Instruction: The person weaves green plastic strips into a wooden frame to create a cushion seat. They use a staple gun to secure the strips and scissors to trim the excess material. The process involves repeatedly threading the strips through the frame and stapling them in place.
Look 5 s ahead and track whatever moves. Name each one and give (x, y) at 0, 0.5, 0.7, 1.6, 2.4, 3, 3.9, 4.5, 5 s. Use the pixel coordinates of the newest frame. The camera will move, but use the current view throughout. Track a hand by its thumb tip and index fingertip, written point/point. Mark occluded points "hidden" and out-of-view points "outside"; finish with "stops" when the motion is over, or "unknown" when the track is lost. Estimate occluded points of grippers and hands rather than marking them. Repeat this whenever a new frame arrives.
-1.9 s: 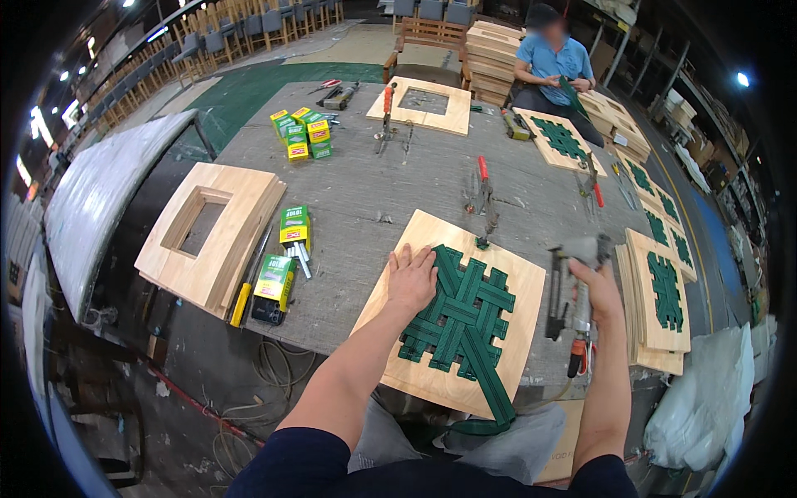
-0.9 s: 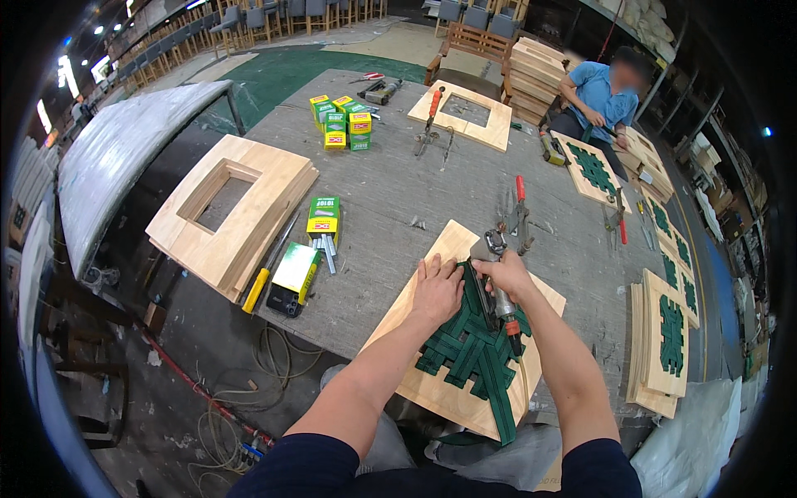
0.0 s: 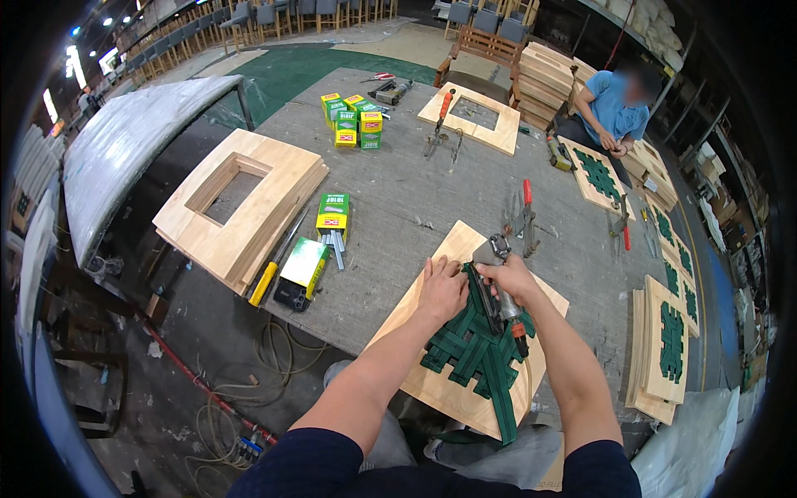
pneumatic staple gun: (501, 284) (508, 287) (510, 291) (582, 364) (583, 373) stops
wooden seat frame with green webbing: (473, 334) (473, 334) (473, 334) (481, 325) (469, 314) stops
long green webbing strip: (503, 408) (503, 408) (503, 408) (503, 408) (473, 409) (471, 437) (478, 409) (482, 426) (479, 432)
left hand: (466, 283)/(465, 274) (465, 282)/(464, 275) (465, 282)/(463, 275) (447, 278)/(446, 266) (428, 333)/(425, 317) (472, 414)/(475, 431) (468, 379)/(478, 356) (467, 379)/(476, 364) (468, 379)/(471, 367)
right hand: (478, 267)/(483, 270) (482, 262)/(491, 265) (483, 261)/(490, 264) (584, 349)/(580, 354) (468, 407)/(463, 413) (459, 463)/(454, 469) (465, 395)/(454, 402) (467, 436)/(456, 441) (463, 441)/(455, 449)

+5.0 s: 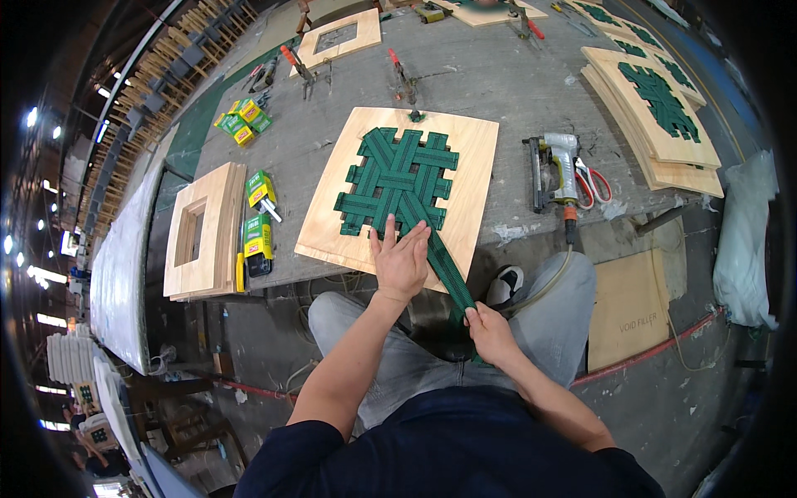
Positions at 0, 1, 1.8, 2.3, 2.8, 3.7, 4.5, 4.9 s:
pneumatic staple gun: (558, 169) (558, 169) (556, 169) (536, 204) (463, 258) (454, 267) (486, 260) (469, 254)
long green webbing strip: (455, 286) (458, 270) (458, 273) (470, 270) (473, 271) (465, 271) (413, 259) (418, 260)
left hand: (424, 240)/(427, 228) (477, 293)/(487, 273) (473, 292)/(477, 279) (477, 292)/(475, 280) (478, 296)/(477, 276) (478, 295)/(476, 280) (406, 194)/(423, 211) (413, 193)/(430, 209)
right hand: (468, 308)/(470, 321) (474, 296)/(472, 295) (558, 169)/(573, 163) (524, 173)/(531, 169) (448, 248)/(455, 245) (433, 260)/(441, 244) (461, 244)/(471, 243) (441, 242)/(453, 236)

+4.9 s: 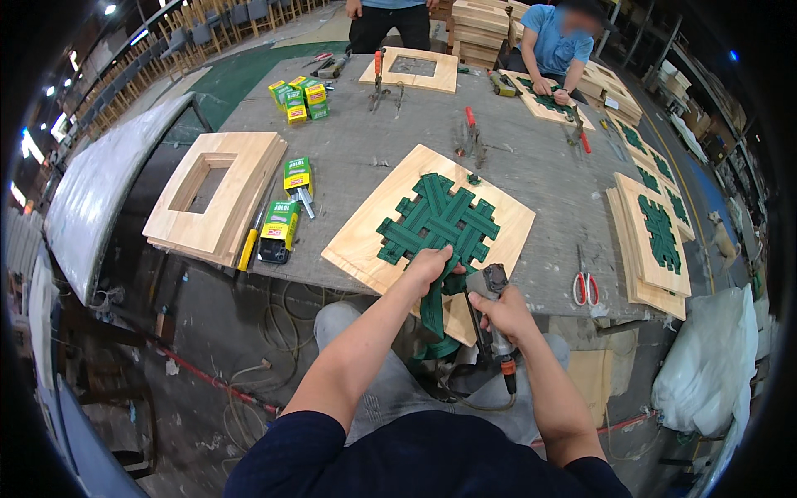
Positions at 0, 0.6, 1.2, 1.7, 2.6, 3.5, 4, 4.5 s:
pneumatic staple gun: (493, 314) (485, 314) (507, 323) (538, 326) (524, 315) (483, 308) (512, 307) (531, 305)
left hand: (451, 244)/(458, 263) (455, 246)/(463, 265) (450, 253)/(449, 270) (469, 314)/(471, 302) (496, 318)/(509, 316) (457, 325)/(465, 318) (473, 328)/(475, 319) (486, 325)/(485, 317)
right hand: (471, 296)/(478, 294) (463, 301)/(470, 295) (498, 293)/(499, 294) (528, 298)/(527, 292) (533, 298)/(528, 284) (488, 291)/(484, 276) (515, 284)/(506, 284) (532, 284)/(519, 286)

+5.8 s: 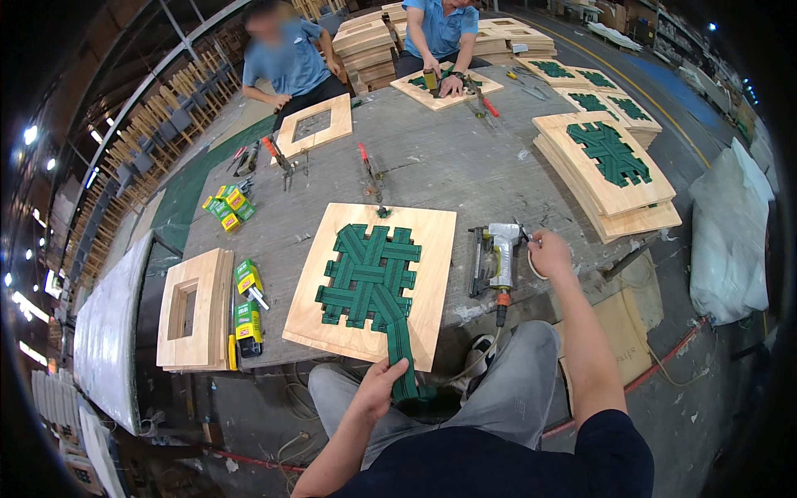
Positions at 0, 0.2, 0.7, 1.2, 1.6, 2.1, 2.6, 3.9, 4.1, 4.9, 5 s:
red-handled scissors: (532, 249) (530, 250) (470, 307) (431, 313) (423, 323) (555, 234) (548, 245) stops
long green webbing strip: (400, 357) (393, 356) (367, 332) (375, 340) (392, 338) (349, 366) (345, 300) (367, 326) (366, 325) (399, 380) (397, 384)
red-handled toggle clamp: (371, 173) (371, 173) (371, 173) (371, 173) (371, 173) (371, 173) (371, 173) (366, 162) (359, 158) stops
left hand: (404, 359)/(412, 361) (395, 355)/(405, 359) (355, 296)/(367, 306) (363, 300)/(375, 312) (376, 306)/(389, 316) (338, 363)/(341, 349) (336, 266)/(342, 260) (357, 291)/(353, 263) (355, 283)/(352, 260) (397, 377)/(401, 370) (403, 383)/(409, 380)
right hand: (524, 244)/(534, 239) (534, 260)/(542, 242) (479, 324)/(478, 292) (445, 318)/(432, 304) (428, 329)/(420, 313) (552, 244)/(564, 230) (514, 242)/(526, 233) (349, 118)/(351, 125) (390, 159)/(389, 151) (477, 352)/(477, 345) (471, 353)/(470, 342)

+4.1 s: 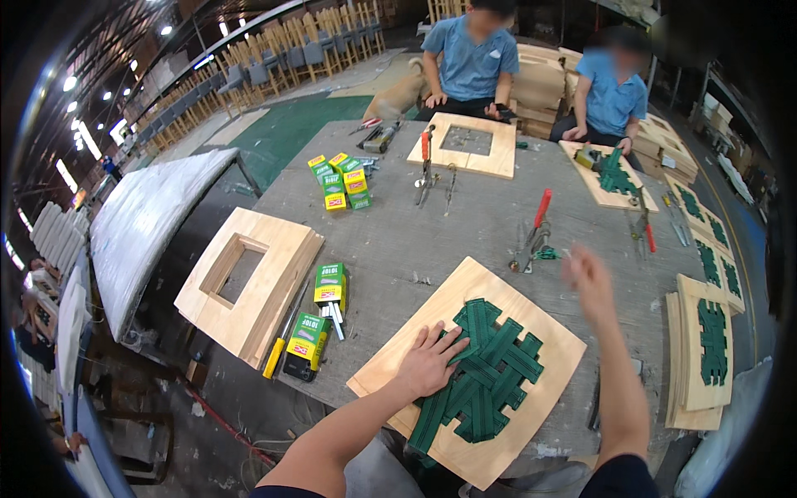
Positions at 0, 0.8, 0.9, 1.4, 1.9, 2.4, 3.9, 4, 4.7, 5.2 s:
wooden seat frame with green webbing: (477, 370) (477, 370) (477, 370) (476, 368) (438, 429) (485, 402) (478, 374) (479, 370) stops
long green webbing strip: (436, 398) (436, 471) (431, 471) (456, 484) outside (361, 442) (419, 396) stops
red-handled toggle clamp: (536, 233) (536, 233) (536, 233) (536, 233) (536, 233) (536, 233) (536, 233) (536, 233) (536, 233) (524, 262)
left hand: (457, 363)/(467, 337) (444, 470)/(449, 463) (444, 476)/(448, 472) (475, 461)/(480, 460) outside (382, 451)/(389, 444) (429, 395)/(424, 379) (441, 360)/(440, 338) (428, 357)/(435, 332) (420, 372)/(434, 341)
right hand: (571, 262)/(570, 248) (525, 478)/(527, 469) (520, 477)/(524, 466) (517, 489)/(516, 481) (594, 420)/(555, 426) (560, 454)/(559, 441) (476, 467)/(472, 465) (478, 465)/(473, 464) (555, 267)/(560, 252) (508, 200)/(522, 200)

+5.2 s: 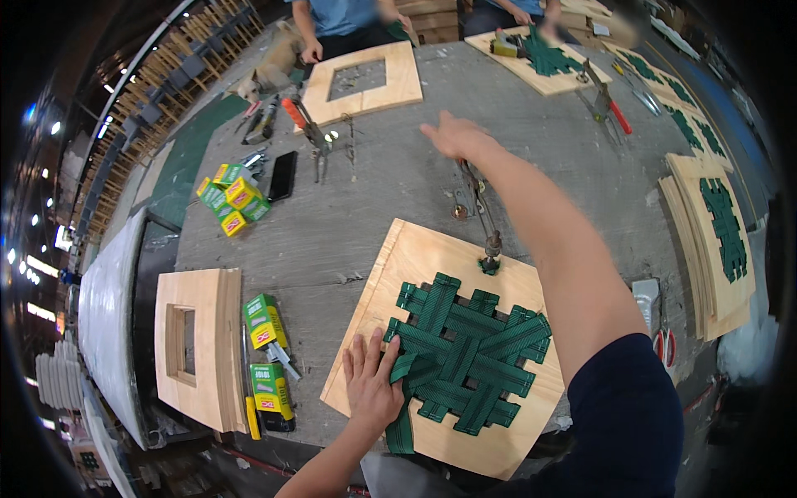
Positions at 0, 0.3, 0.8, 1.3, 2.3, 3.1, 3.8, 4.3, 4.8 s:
wooden seat frame with green webbing: (463, 354) (463, 354) (463, 353) (458, 353) (480, 393) stops
long green webbing strip: (400, 405) (401, 403) (403, 402) (387, 396) (392, 484) (465, 492) (450, 475) (452, 487) (498, 423)
red-handled toggle clamp: (477, 193) (492, 183) (473, 185) stops
left hand: (396, 376)/(397, 339) (401, 371)/(402, 333) (377, 341)/(356, 318) (363, 351)/(345, 335) (367, 482)/(406, 441) outside/(474, 493) (386, 473)/(399, 458) (382, 486)/(377, 472) (458, 374)/(452, 366)
right hand: (427, 126)/(448, 118) (438, 119)/(456, 112) (576, 349)/(590, 322) (535, 345)/(558, 316) (464, 462)/(448, 429) outside/(496, 477) outside/(512, 484) outside/(511, 488) (538, 465)/(539, 453)

